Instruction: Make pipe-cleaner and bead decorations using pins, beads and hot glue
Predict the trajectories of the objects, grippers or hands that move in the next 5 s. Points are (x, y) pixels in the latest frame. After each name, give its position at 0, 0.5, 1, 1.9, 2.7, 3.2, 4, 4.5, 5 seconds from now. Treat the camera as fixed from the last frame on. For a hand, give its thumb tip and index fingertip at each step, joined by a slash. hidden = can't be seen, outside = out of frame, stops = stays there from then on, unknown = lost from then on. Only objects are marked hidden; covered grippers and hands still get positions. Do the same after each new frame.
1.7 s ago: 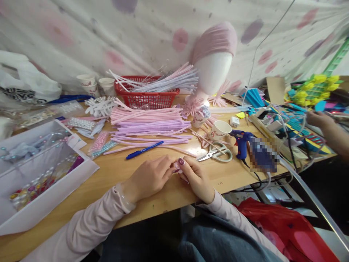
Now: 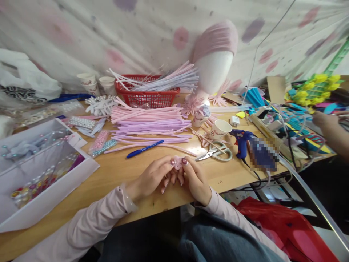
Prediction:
small pink pipe-cleaner flower: (178, 163) (177, 167) (179, 172) (178, 174) (178, 165) (178, 166) (176, 170) (175, 166) (177, 165)
left hand: (176, 162)/(179, 172) (174, 169)/(173, 173) (175, 171)/(174, 173) (175, 174)/(172, 184) (177, 168)/(177, 170) (175, 166)/(177, 171) (171, 170)/(169, 178) (173, 161)/(174, 174) (177, 161)/(179, 171)
right hand: (183, 160)/(182, 176) (177, 164)/(176, 177) (178, 158)/(178, 177) (178, 164)/(182, 180) (182, 158)/(180, 170) (191, 156)/(180, 173) (176, 162)/(178, 175) (180, 161)/(178, 173) (180, 159)/(180, 172)

